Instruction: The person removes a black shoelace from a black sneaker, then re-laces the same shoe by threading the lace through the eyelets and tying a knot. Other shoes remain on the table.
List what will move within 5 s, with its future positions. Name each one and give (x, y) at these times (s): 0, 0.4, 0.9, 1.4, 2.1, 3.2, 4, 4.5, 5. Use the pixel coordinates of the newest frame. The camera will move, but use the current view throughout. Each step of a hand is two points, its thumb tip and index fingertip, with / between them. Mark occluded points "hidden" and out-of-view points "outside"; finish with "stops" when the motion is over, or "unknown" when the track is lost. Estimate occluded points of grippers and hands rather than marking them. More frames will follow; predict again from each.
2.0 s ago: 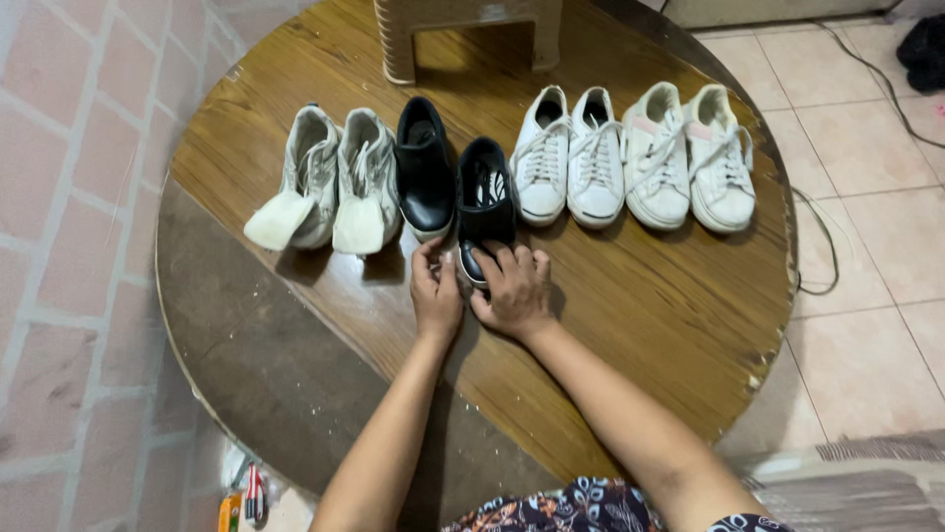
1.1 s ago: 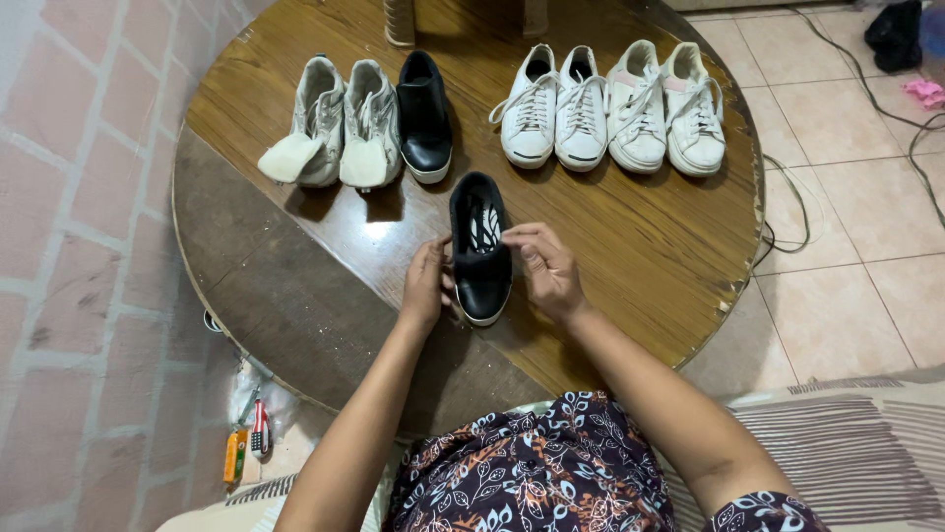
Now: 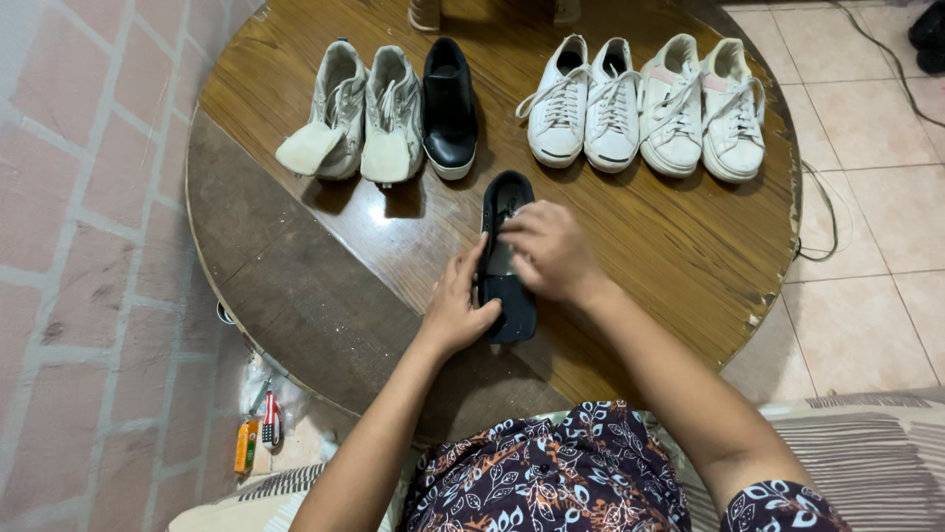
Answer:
black leather sneaker: (506, 259) (512, 254) (513, 252) (513, 250) (510, 250) (511, 238) stops
black shoelace: (509, 216) (607, 223) (621, 230) (621, 230) (621, 230) (613, 221) (577, 263) (526, 224) (619, 236)
left hand: (495, 308)/(482, 236) (491, 300)/(483, 236) (497, 288)/(502, 244) (506, 239)/(488, 175) (499, 268)/(474, 218) (519, 254)/(474, 211) (488, 239)/(491, 242) (327, 236)/(347, 245) (472, 275)/(486, 273)
right hand: (522, 250)/(513, 239) (616, 243)/(626, 255) (561, 251)/(532, 215) (544, 247)/(552, 216) (511, 287)/(543, 224) (611, 227)/(623, 222) (574, 249)/(573, 252) (693, 227)/(695, 203) (552, 274)/(532, 234)

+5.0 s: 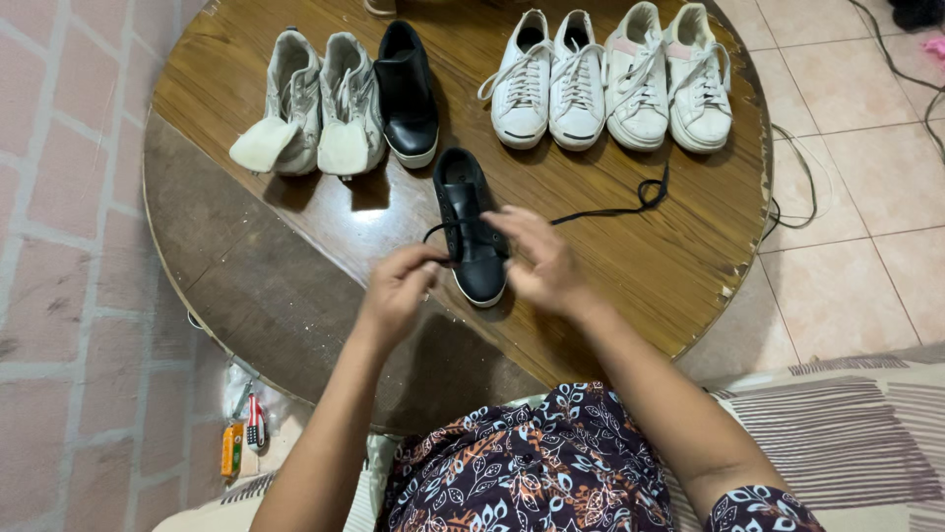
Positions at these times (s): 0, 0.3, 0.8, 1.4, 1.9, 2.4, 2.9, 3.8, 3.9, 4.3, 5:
black shoelace: (569, 217) (562, 222) (577, 250) (620, 246) (619, 246) (607, 244) (601, 242) (434, 250) (429, 249) (421, 250) (436, 248)
left hand: (430, 266)/(446, 263) (452, 269)/(462, 268) (456, 272)/(464, 270) (477, 270)/(478, 265) (455, 262)/(440, 249) (443, 258)/(440, 254) (433, 250)/(435, 248) (335, 254)/(329, 239) (398, 260)/(396, 237) (392, 250)/(392, 247) (346, 257)/(346, 254)
right hand: (514, 259)/(491, 220) (505, 272)/(487, 259) (647, 228)/(637, 196) (480, 264)/(476, 252) (484, 252)/(489, 247) (456, 248)/(459, 245) (447, 252)/(449, 246) (449, 254)/(449, 248) (448, 251)/(448, 247) (448, 255)/(448, 248) (545, 235)/(543, 232)

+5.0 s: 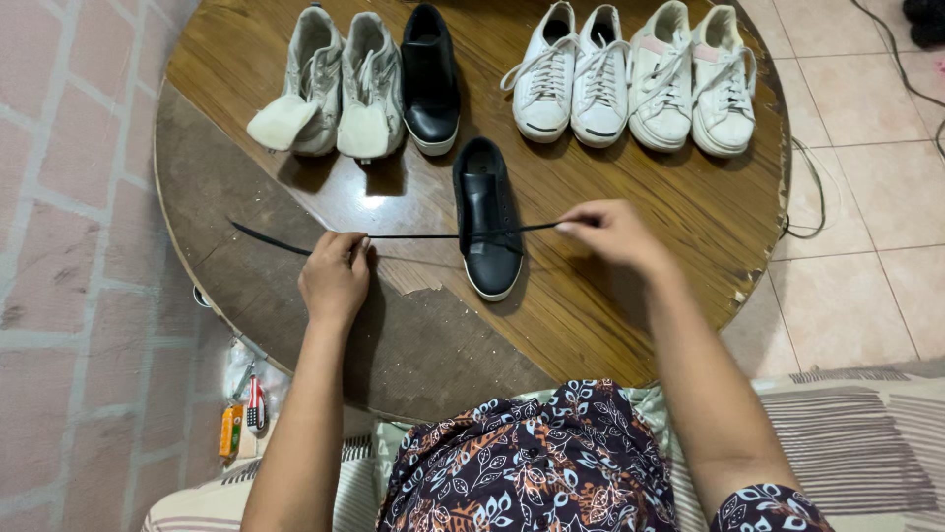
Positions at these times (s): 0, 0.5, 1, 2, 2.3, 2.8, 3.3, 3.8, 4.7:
black shoelace: (458, 235) (466, 235) (447, 236) (451, 237) (453, 236) (453, 236) (452, 235) (493, 242) (482, 233)
left hand: (363, 240)/(363, 238) (374, 245)/(367, 223) (558, 262)/(559, 240) (523, 263)/(520, 256) (522, 267)/(518, 258) (496, 255)/(503, 266) (508, 270)/(509, 259) (487, 265)/(485, 239) (475, 243)/(477, 227)
right hand: (564, 230)/(560, 226) (641, 200)/(628, 200) (564, 246)/(553, 246) (534, 264)/(531, 254) (536, 261)/(535, 261) (533, 252)/(530, 258) (520, 258)/(509, 250) (567, 249)/(567, 232) (495, 250)/(495, 232)

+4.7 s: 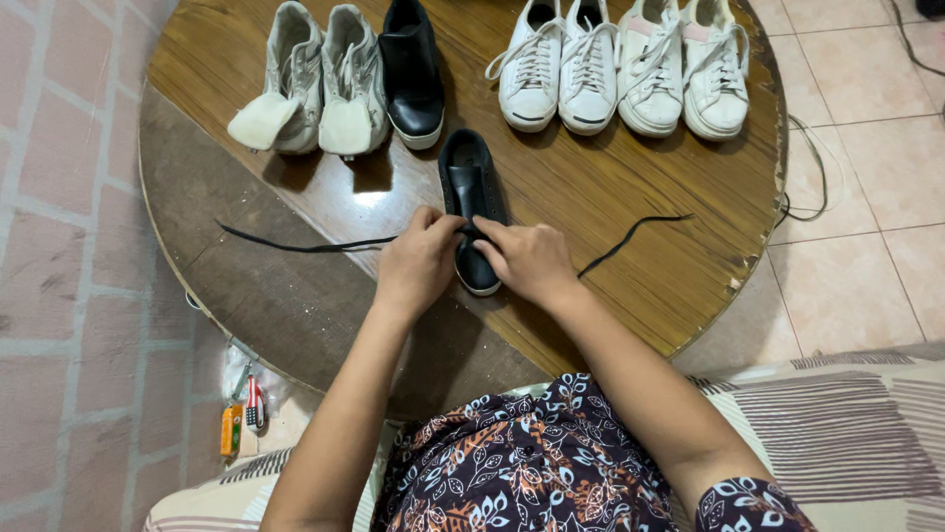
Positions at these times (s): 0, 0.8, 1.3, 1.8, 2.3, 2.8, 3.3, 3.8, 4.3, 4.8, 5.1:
black shoelace: (467, 228) (473, 226) (405, 237) (448, 223) (427, 228) (375, 243) (378, 240) (391, 239) (403, 236) stops
left hand: (459, 238)/(460, 222) (461, 232)/(459, 231) (503, 232)/(494, 220) (416, 233)/(419, 239) (355, 230)/(362, 230) (468, 255)/(469, 238) (470, 246)/(468, 235) (473, 234)/(468, 232) (491, 225)/(482, 227) (502, 223)/(494, 222) (501, 222)/(496, 221)
right hand: (481, 245)/(480, 226) (539, 209)/(538, 207) (513, 216)/(511, 207) (568, 185)/(567, 175) (558, 192)/(552, 188) (480, 246)/(474, 236) (480, 239)/(483, 230) (497, 234)/(506, 219) (510, 230)/(507, 221) (513, 226)/(507, 215) (515, 221)/(514, 219)

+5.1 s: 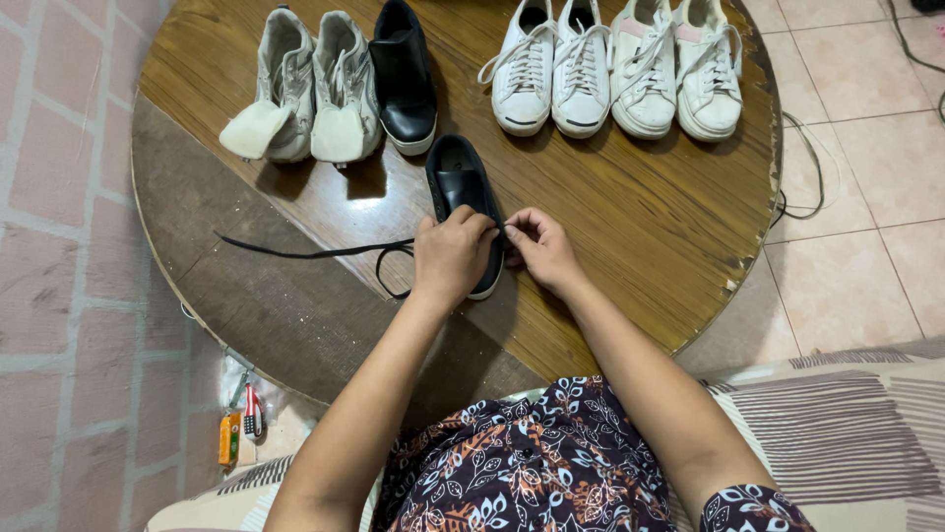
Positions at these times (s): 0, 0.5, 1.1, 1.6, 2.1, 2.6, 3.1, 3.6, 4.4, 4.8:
black leather sneaker: (465, 214) (464, 215) (466, 215) (466, 215) (466, 215) (420, 238) (293, 218) (249, 194) stops
black shoelace: (402, 244) (496, 225) (468, 236) (469, 231) (469, 231) (435, 255) (315, 236) (283, 213) (385, 236) (401, 238)
left hand: (493, 230)/(488, 229) (486, 229)/(484, 227) (420, 231)/(424, 204) (405, 250)/(406, 236) (432, 240)/(429, 225) (413, 269)/(405, 265) (305, 262)/(286, 240) (280, 258)/(276, 242) (485, 269)/(499, 283) (522, 267)/(529, 284)
right hand: (508, 227)/(507, 225) (641, 186)/(650, 187) (512, 223)/(517, 219) (598, 203)/(604, 206) (524, 225)/(520, 201) (458, 257)/(449, 229) (334, 225)/(323, 201) (316, 207)/(318, 198) (511, 250)/(505, 249) (537, 259)/(534, 260)

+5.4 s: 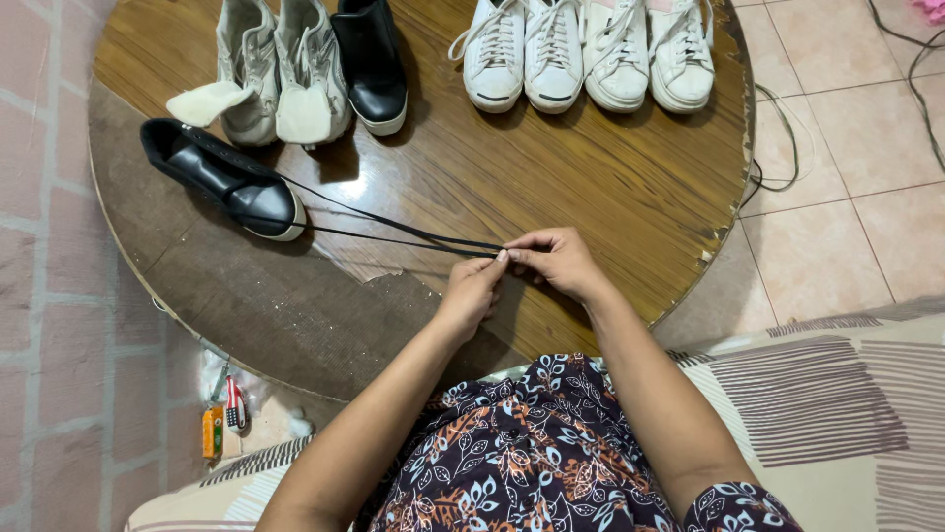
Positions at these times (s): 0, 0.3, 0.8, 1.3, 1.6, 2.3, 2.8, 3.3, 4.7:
black leather sneaker: (224, 180) (224, 180) (224, 180) (224, 180) (222, 184) (223, 196) (222, 199) (224, 198) (415, 216)
black shoelace: (384, 229) (382, 228) (383, 226) (394, 216) (406, 204) (421, 197) (427, 200) (428, 202) (533, 248)
left hand: (504, 254)/(508, 276) (488, 249)/(498, 254) (495, 252)/(499, 248) (421, 248)/(406, 232) (307, 238)/(250, 186) (320, 218)/(207, 186) (319, 218)/(209, 189) (321, 217)/(213, 190) (466, 270)/(440, 275)
right hand: (511, 252)/(507, 248) (512, 255)/(505, 249) (508, 261)/(504, 252) (518, 243)/(518, 240) (530, 219)/(530, 218) (550, 204)/(552, 205) (564, 205)/(565, 205) (565, 209)/(568, 206) (621, 200)/(617, 202)

